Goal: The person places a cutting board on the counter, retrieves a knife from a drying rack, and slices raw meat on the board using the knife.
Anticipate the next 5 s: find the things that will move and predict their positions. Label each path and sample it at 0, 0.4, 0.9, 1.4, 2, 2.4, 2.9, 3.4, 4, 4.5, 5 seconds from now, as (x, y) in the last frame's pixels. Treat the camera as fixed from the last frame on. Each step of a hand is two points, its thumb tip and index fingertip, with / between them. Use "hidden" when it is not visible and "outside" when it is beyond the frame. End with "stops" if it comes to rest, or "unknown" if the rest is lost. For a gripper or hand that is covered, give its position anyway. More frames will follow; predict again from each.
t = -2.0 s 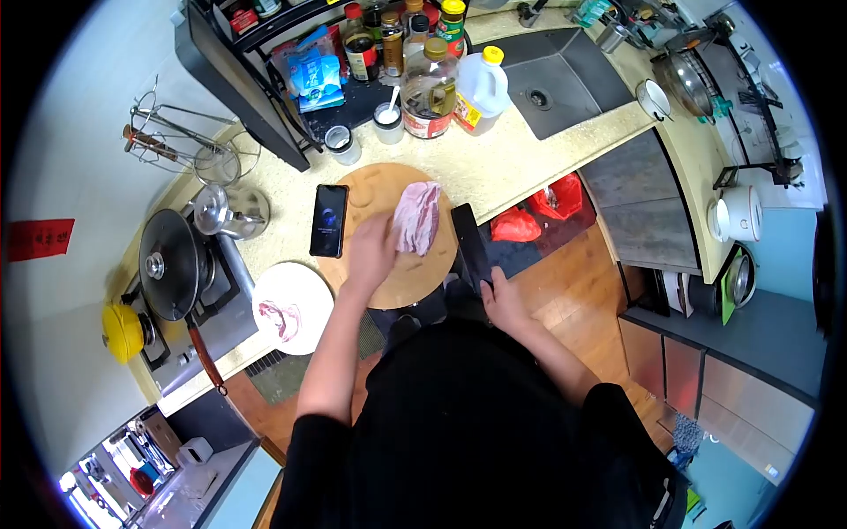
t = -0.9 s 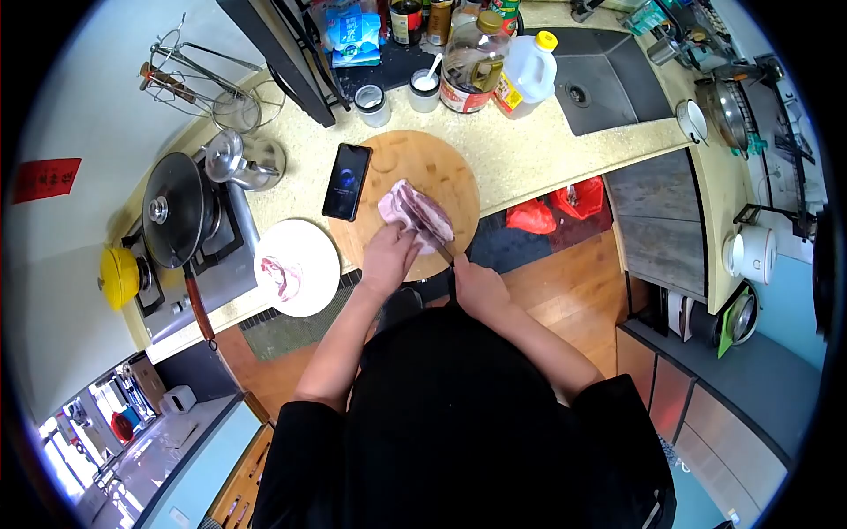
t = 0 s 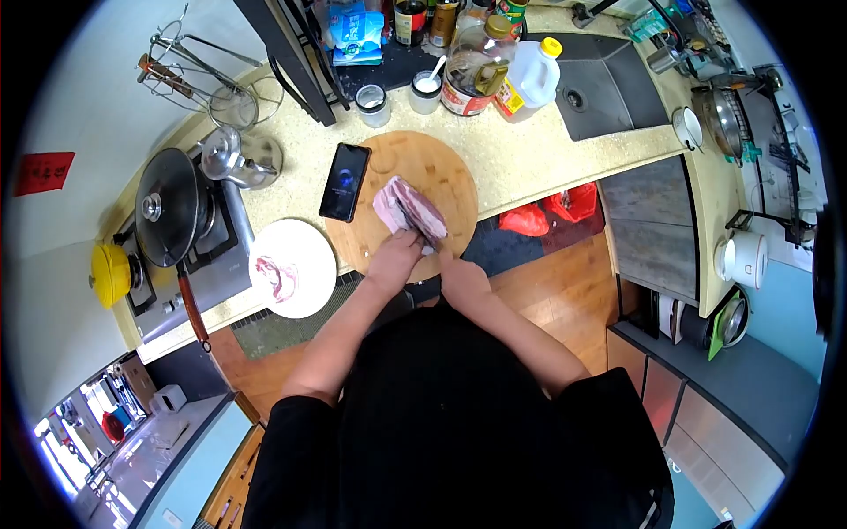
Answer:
dark-bladed kitchen cleaver: (422, 230) (430, 239) (433, 244) (434, 248) (414, 235) (435, 216) (415, 191) (414, 192) (441, 237) (481, 224) (470, 235)
raw pork belly piece: (409, 213) (409, 213) (408, 214) (409, 211) (407, 226) (429, 223) (421, 224) (411, 241) (375, 233) (284, 282) (286, 272)
left hand: (419, 257)/(423, 242) (421, 257)/(425, 245) (405, 247)/(395, 228) (405, 245)/(383, 221) (393, 229)/(369, 211) (416, 212)/(413, 198) (407, 214)/(406, 205) (400, 221)/(399, 216) (351, 224)/(348, 220) (271, 274)/(260, 266) (451, 256)/(456, 240)
right hand: (451, 273)/(450, 262) (463, 280)/(462, 271) (466, 289)/(467, 281) (473, 290)/(471, 281) (446, 274)/(445, 265) (450, 259)/(454, 251) (436, 232)/(436, 224) (434, 230)/(438, 225) (472, 290)/(474, 276) (488, 263)/(496, 256) (488, 270)/(495, 265)

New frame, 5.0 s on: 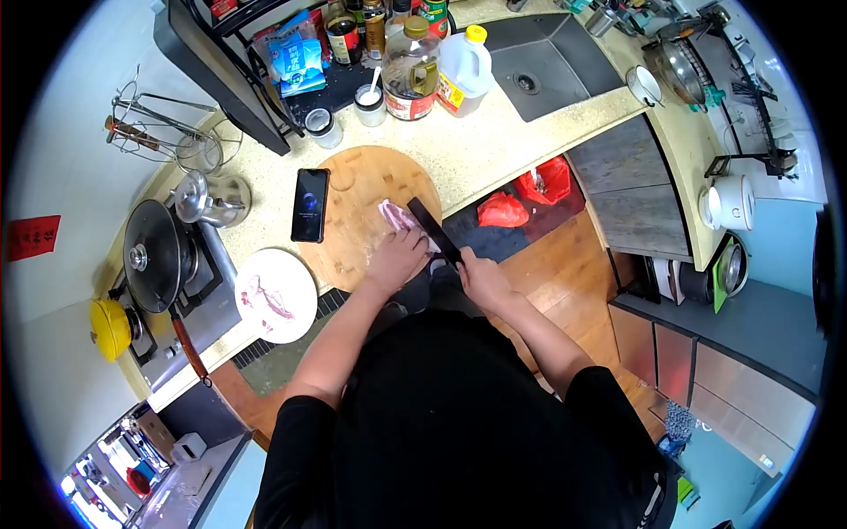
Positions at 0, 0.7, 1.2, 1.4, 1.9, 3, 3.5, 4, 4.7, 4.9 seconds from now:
dark-bladed kitchen cleaver: (435, 233) (415, 252) (402, 239) (403, 240) (426, 251) (396, 243) (391, 234) (368, 196) (394, 231) (394, 231)
streaky raw pork strip: (405, 224) (390, 220) (385, 209) (387, 213) (386, 216) (379, 237) (385, 240) (369, 216) (328, 253) (307, 263)
left hand: (422, 257)/(424, 241) (392, 256)/(395, 244) (386, 241)/(385, 235) (392, 244)/(391, 239) (378, 253)/(381, 241) (389, 266)/(380, 258) (376, 224)/(366, 201) (376, 221)/(366, 208) (331, 251)/(315, 247) (320, 261)/(303, 256)
right hand: (460, 263)/(466, 258) (437, 291)/(441, 285) (420, 287)/(422, 278) (422, 293)/(424, 284) (453, 299)/(454, 288) (410, 289)/(416, 282) (416, 278)/(418, 269) (385, 243)/(391, 232) (425, 268)/(426, 253) (420, 263)/(425, 253)

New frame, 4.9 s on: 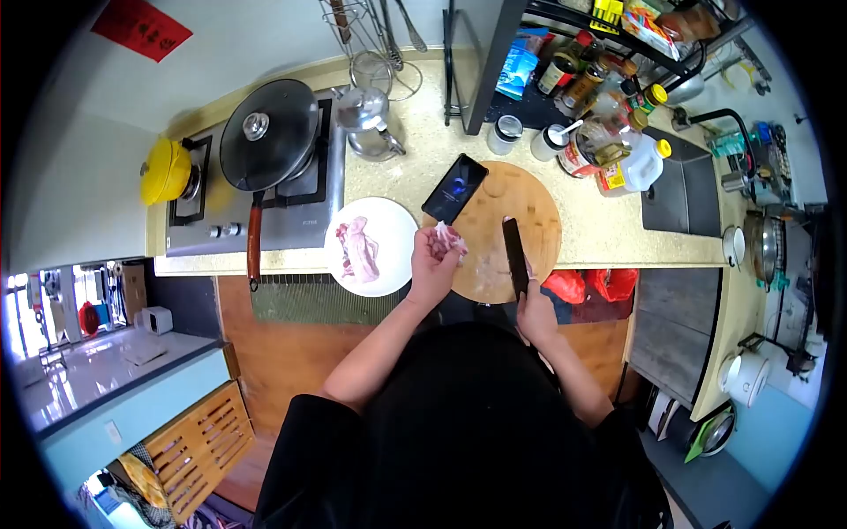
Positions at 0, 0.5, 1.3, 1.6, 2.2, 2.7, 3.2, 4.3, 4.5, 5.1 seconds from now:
dark-bladed kitchen cleaver: (516, 257) (567, 263) (558, 280) (551, 269) (522, 264) (528, 264) (561, 265) (536, 257) (538, 253) (524, 245)
raw pork belly piece: (361, 249) (361, 249) (361, 249) (361, 249) (343, 249) (398, 250) (507, 256) (512, 251) (508, 252) (499, 252)
streaky raw pork strip: (447, 241) (490, 239) (502, 228) (416, 259) (377, 248) stops
thin raw pork strip: (527, 263) (527, 263) (512, 267) (435, 259) (393, 248) stops
left hand: (458, 246)/(446, 232) (495, 242)/(489, 229) (500, 241)/(493, 219) (412, 241)/(403, 222) (339, 255)/(345, 247) (385, 231)/(410, 235) (497, 262)/(484, 257) (522, 256)/(519, 239) (512, 259)/(502, 245) (503, 230)/(495, 231)
right hand: (523, 295)/(530, 289) (561, 298)/(568, 295) (553, 315)/(557, 311) (551, 304)/(553, 300) (527, 300)/(532, 296) (531, 298)/(537, 293) (559, 304)/(566, 302) (550, 300)/(551, 293) (549, 294)/(550, 291) (529, 284)/(535, 283)

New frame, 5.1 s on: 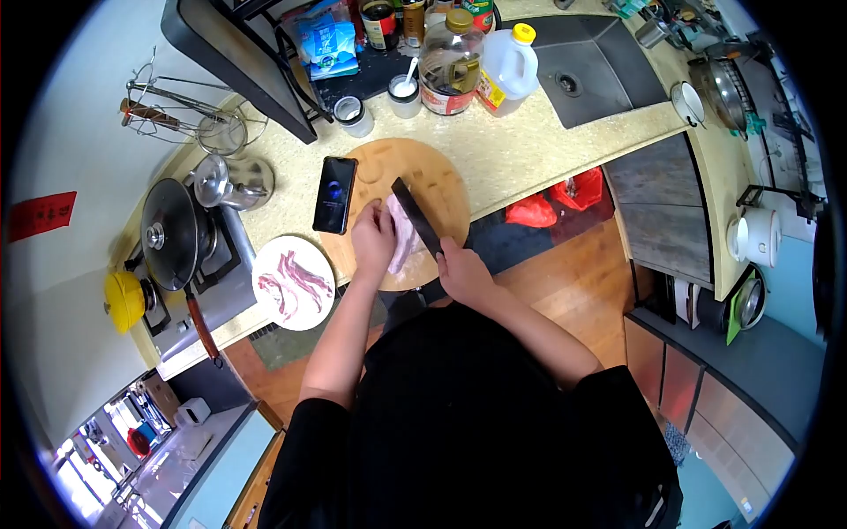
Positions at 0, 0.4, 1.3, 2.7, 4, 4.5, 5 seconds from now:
dark-bladed kitchen cleaver: (417, 218) (420, 218) (433, 235) (424, 250) (436, 272) (450, 263) (418, 226)
left hand: (393, 212)/(388, 216) (413, 246)/(410, 252) (416, 258)/(412, 242) (410, 272)/(410, 260) (413, 260)/(417, 251) (400, 266)/(405, 260) (399, 231)/(389, 210)
right hand: (440, 255)/(447, 251) (439, 254)/(446, 249) (455, 279)/(457, 272) (448, 295)/(449, 286) (454, 321)/(460, 308) (471, 313)/(473, 304) (439, 277)/(441, 265)

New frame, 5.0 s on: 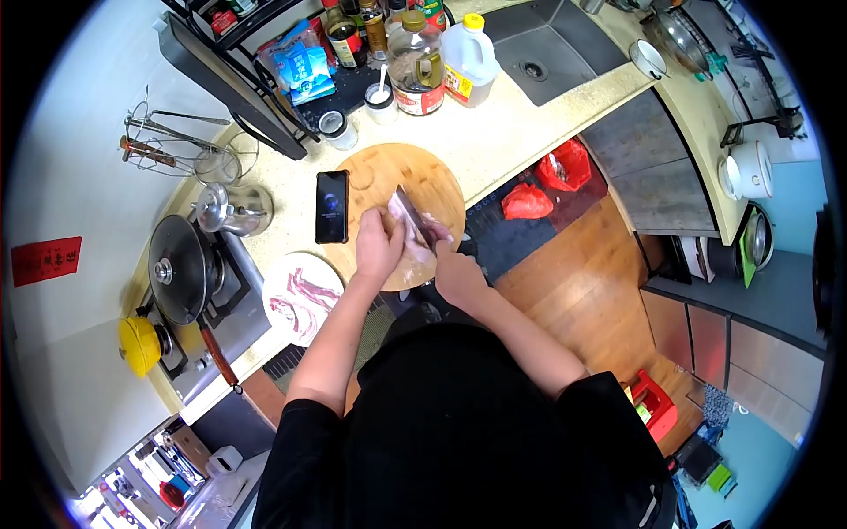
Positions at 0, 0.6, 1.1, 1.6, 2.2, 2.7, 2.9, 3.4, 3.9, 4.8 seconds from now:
dark-bladed kitchen cleaver: (416, 218) (389, 184) (390, 186) (418, 214) (440, 187) (487, 189) (473, 187) (477, 188) (461, 185) (422, 222)
raw pork belly piece: (414, 230) (401, 206) (405, 209) (420, 203) (420, 203) (420, 203) (420, 203) (424, 192) (387, 224) (382, 244)
pale fatty pork strip: hidden hidden (394, 218) (360, 235) (392, 210) (372, 235) (324, 277) (311, 274) stops
left hand: (399, 227)/(385, 209) (400, 215)/(396, 209) (389, 212)/(383, 206) (362, 235)/(353, 231) (390, 206)/(386, 199) (355, 234)/(350, 235) (299, 280)/(297, 280) (425, 196)/(406, 192) (390, 224)/(392, 223) (384, 263)/(371, 248)
right hand: (445, 264)/(445, 253) (413, 219)/(414, 206) (420, 223)/(420, 205) (448, 247)/(447, 232) (460, 227)/(466, 222) (500, 221)/(497, 214) (490, 219)/(488, 215) (497, 218)/(492, 213) (484, 217)/(481, 213) (460, 244)/(462, 238)

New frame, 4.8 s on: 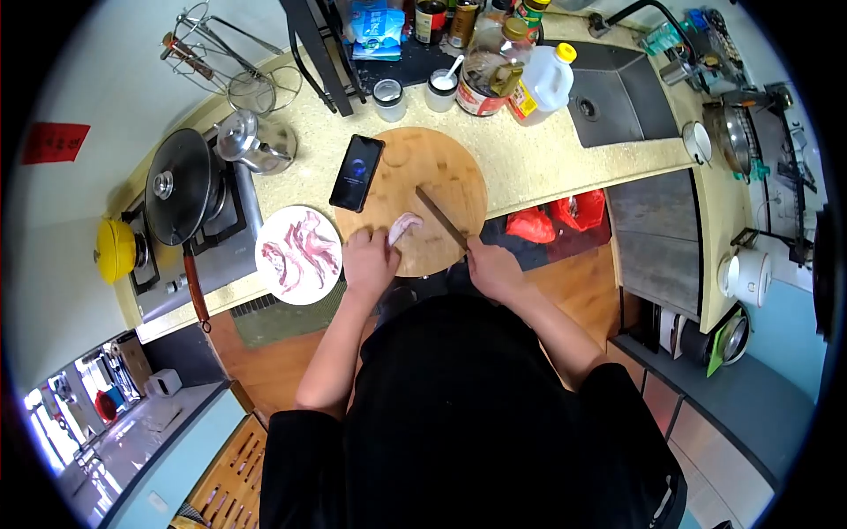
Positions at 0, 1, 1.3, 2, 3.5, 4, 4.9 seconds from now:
dark-bladed kitchen cleaver: (443, 220) (431, 223) (432, 227) (425, 217) (423, 227) (417, 234) (441, 205)
raw pork belly piece: (400, 229) (414, 217) (418, 217) (416, 219) (416, 224) (408, 227) (403, 229)
left hand: (393, 247)/(386, 228) (418, 222)/(416, 218) (414, 228)/(416, 224) (418, 227)/(423, 220) (415, 232)/(412, 223) (409, 234)/(406, 227) (402, 235)/(389, 232)
right hand: (472, 253)/(476, 248) (460, 265)/(461, 258) (459, 270)/(461, 264) (451, 258)/(452, 252) (450, 262)/(450, 258) (447, 271)/(447, 267) (467, 246)/(469, 240)

